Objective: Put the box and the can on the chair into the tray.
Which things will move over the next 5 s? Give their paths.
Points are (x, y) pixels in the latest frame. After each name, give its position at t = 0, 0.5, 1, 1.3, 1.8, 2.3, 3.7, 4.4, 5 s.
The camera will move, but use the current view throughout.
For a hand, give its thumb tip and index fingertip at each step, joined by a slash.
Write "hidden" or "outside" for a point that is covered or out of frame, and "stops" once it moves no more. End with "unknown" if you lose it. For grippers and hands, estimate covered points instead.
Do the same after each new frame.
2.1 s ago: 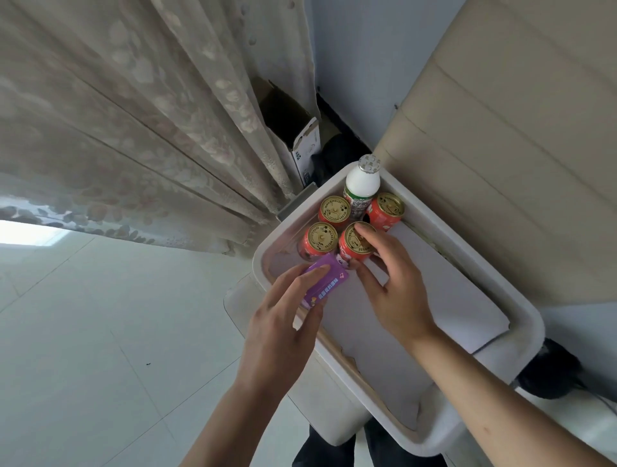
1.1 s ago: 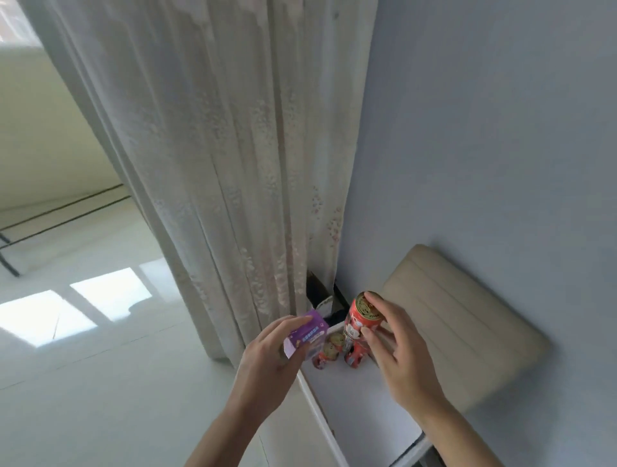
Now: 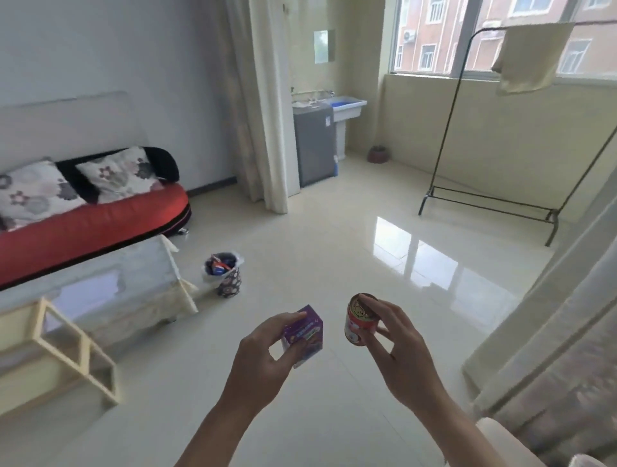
purple drink carton: (304, 336) (3, 422) outside outside outside outside outside outside outside
red can with gold lid: (361, 320) (99, 369) outside outside outside outside outside (28, 303) (29, 305)
left hand: (304, 342)/(305, 316) (4, 429)/(0, 397) outside outside outside outside outside outside outside
right hand: (367, 331)/(362, 299) (87, 382)/(71, 353) outside outside outside outside outside (19, 303)/(19, 293) (19, 306)/(20, 295)

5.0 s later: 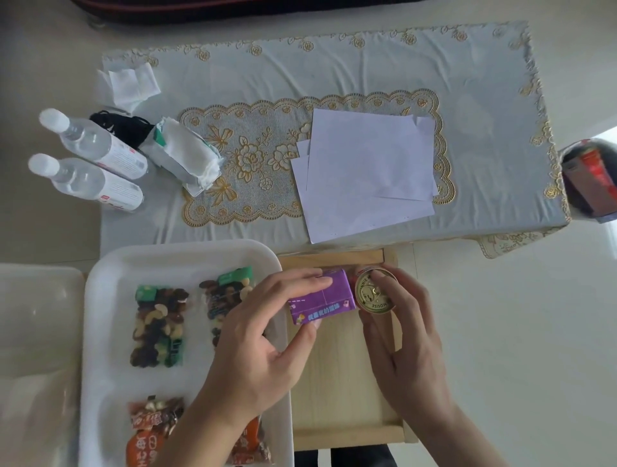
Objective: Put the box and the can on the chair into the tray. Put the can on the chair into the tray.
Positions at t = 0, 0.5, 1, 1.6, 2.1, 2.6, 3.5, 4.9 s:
left hand: (314, 316)/(322, 281) (341, 369)/(330, 281) unknown
right hand: (372, 313)/(376, 275) (400, 328)/(414, 263) unknown

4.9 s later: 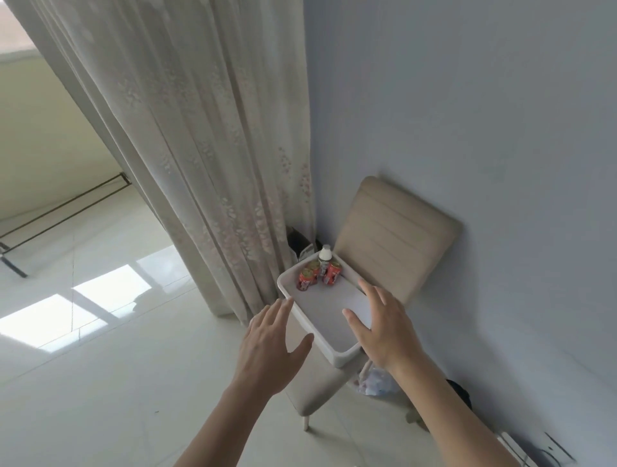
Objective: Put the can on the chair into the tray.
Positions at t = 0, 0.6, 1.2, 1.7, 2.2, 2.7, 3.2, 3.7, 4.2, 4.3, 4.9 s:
red can with gold lid: (305, 279) (305, 279) (305, 279) (305, 279) (305, 279) (307, 278) (308, 270) (301, 237) (290, 202) (287, 195) (252, 190)
red can with gold lid: (332, 273) (332, 273) (332, 273) (332, 273) (332, 273) (331, 273) (334, 266) (333, 235) (326, 204) (324, 196) (297, 179)
left hand: (312, 331)/(291, 292) (293, 268)/(285, 243) (292, 269)/(290, 250) (304, 273)/(304, 261) (309, 278)/(310, 265) (310, 281)/(310, 271) (313, 273)/(312, 264) (306, 240)/(306, 229) (295, 208)/(294, 193) (293, 199)/(292, 184) (263, 189)/(257, 169)
right hand: (346, 307)/(360, 278) (319, 263)/(337, 243) (313, 273)/(328, 259) (328, 268)/(339, 259) (325, 268)/(335, 260) (329, 271)/(334, 263) (331, 264)/(336, 256) (329, 236)/(333, 224) (322, 205)/(324, 188) (321, 197)/(322, 179) (297, 181)/(291, 160)

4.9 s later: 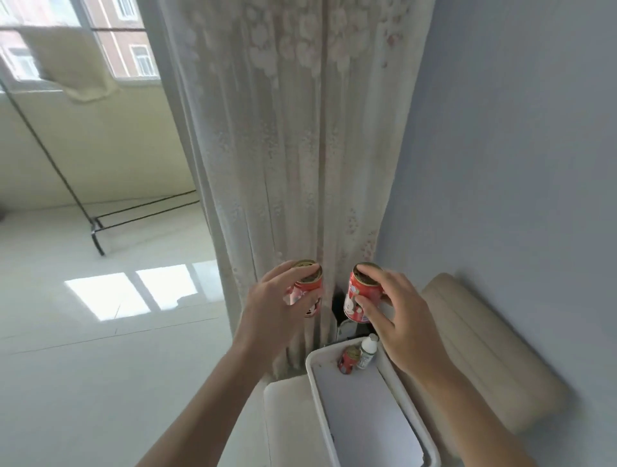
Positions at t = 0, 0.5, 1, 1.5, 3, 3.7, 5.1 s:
red can with gold lid: (306, 287) (95, 389) hidden hidden hidden hidden hidden
red can with gold lid: (362, 293) (183, 341) outside hidden hidden hidden hidden
left hand: (318, 293)/(318, 268) (115, 388)/(102, 360) unknown
right hand: (361, 298)/(361, 268) (183, 350)/(166, 319) outside unknown

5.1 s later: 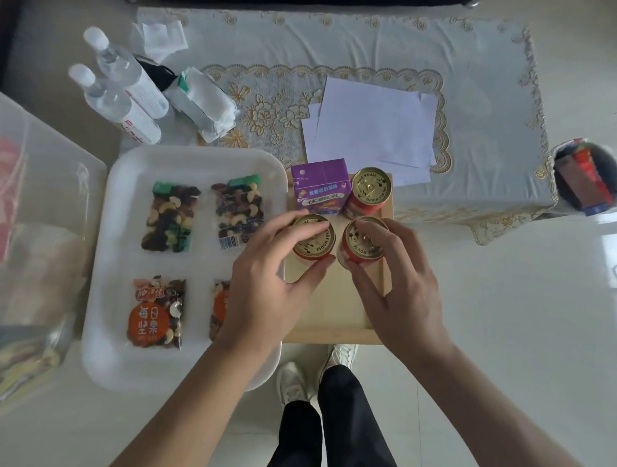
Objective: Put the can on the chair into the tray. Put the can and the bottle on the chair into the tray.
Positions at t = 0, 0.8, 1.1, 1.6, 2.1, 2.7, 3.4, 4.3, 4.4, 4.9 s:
left hand: (325, 255)/(316, 222) (331, 257)/(321, 228) (332, 261)/(322, 228) (304, 243)/(269, 126) unknown
right hand: (358, 260)/(367, 224) (352, 263)/(363, 230) (350, 262)/(363, 230) (435, 263)/(474, 149) unknown

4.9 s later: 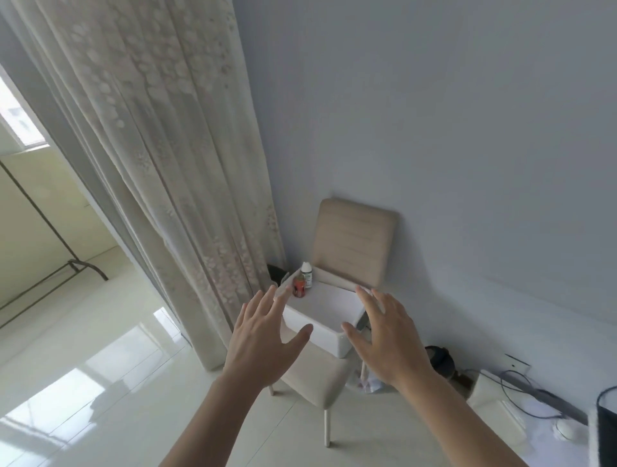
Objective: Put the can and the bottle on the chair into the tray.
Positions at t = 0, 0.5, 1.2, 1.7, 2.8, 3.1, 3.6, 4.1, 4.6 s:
red can with gold lid: (299, 286) (299, 286) (299, 286) (299, 286) (299, 286) (303, 286) (301, 285) (296, 252) (300, 211)
white bottle with green label: (306, 275) (306, 275) (306, 275) (306, 275) (306, 275) (306, 275) (307, 275) (313, 247) (326, 214)
left hand: (310, 322)/(289, 280) (313, 265)/(297, 240) (285, 233)/(279, 222) (288, 254)/(281, 242) (304, 282)/(298, 274) (306, 284)/(301, 276) (305, 283)/(299, 274) (301, 251)/(297, 239) (304, 213)/(303, 198)
right hand: (347, 320)/(359, 285) (348, 263)/(355, 242) (308, 239)/(317, 226) (305, 250)/(311, 238) (306, 272)/(307, 261) (305, 272)/(305, 262) (306, 273)/(305, 262) (310, 244)/(311, 232) (323, 213)/(324, 193)

